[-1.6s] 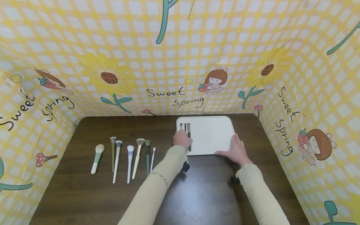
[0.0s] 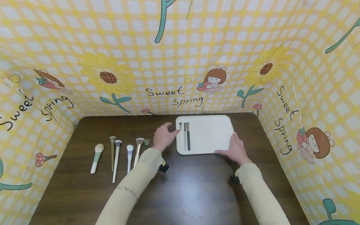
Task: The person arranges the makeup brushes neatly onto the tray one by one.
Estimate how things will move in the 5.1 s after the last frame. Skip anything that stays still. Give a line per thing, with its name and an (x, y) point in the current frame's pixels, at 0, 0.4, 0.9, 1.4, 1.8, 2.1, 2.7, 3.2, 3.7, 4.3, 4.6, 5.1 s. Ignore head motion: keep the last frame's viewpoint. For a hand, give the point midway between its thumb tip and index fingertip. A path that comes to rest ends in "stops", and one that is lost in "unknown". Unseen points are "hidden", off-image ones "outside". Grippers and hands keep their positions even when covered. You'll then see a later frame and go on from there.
thin white makeup brush: (151, 160) (151, 160) (151, 160) (151, 160) (151, 164) (153, 164) (153, 164) (153, 160) (156, 153) (158, 147) (159, 143) (165, 137)
left hand: (169, 126) (161, 126) (153, 133) (149, 150) (148, 159) (147, 163) (147, 163) (148, 160) (151, 155) (154, 146) (155, 142) (160, 135)

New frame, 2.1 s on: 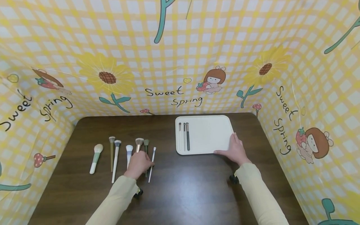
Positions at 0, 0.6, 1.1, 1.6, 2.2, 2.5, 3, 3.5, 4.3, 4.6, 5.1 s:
thin white makeup brush: (152, 164) (152, 164) (152, 160) (155, 154) (157, 147) (158, 143) (164, 137) (166, 134) (176, 133) (179, 132) (184, 131)
left hand: (146, 164) (147, 164) (148, 161) (150, 156) (153, 146) (155, 142) (159, 136) (162, 133) (171, 131) (173, 129) (180, 129)

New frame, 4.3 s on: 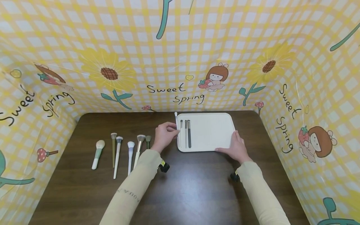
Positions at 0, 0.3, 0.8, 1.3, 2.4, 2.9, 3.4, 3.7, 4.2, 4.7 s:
thin white makeup brush: (178, 130) (180, 129) (186, 129) (192, 128) (193, 133) stops
left hand: (172, 128) (175, 126) (181, 126) (187, 125) (187, 131) (187, 132) (187, 131) (186, 130) (188, 120) (182, 112)

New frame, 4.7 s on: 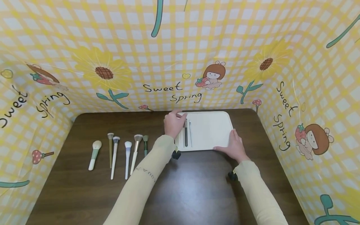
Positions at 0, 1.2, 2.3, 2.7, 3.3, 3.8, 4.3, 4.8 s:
dark green makeup brush: (145, 150) (145, 150) (145, 150) (145, 150) (146, 153) (147, 153) (150, 150) (152, 149)
left hand: (179, 111) (157, 124) (140, 145) (141, 149) (141, 155) (142, 155) (146, 151) (148, 147)

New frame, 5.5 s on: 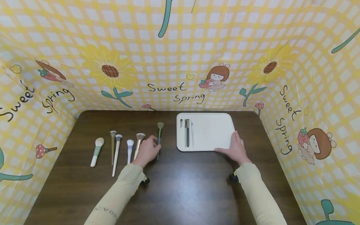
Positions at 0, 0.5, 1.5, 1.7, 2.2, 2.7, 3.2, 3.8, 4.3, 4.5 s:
dark green makeup brush: (159, 141) (162, 141) (174, 133) (176, 131) (184, 129) (191, 127) (197, 128) (198, 130) (198, 133) (197, 133)
left hand: (154, 142) (157, 141) (168, 137) (170, 136) (178, 133) (184, 130) (190, 129) (191, 131) (190, 134) (190, 136)

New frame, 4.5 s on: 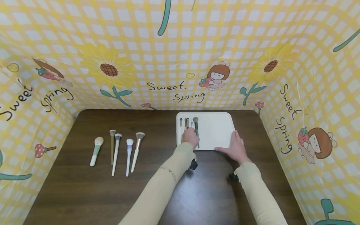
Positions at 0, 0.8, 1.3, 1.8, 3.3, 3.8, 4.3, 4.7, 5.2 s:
left hand: (190, 135) (190, 133) (190, 126) (186, 123) (167, 130) (159, 131) (148, 132) (140, 137) (134, 143)

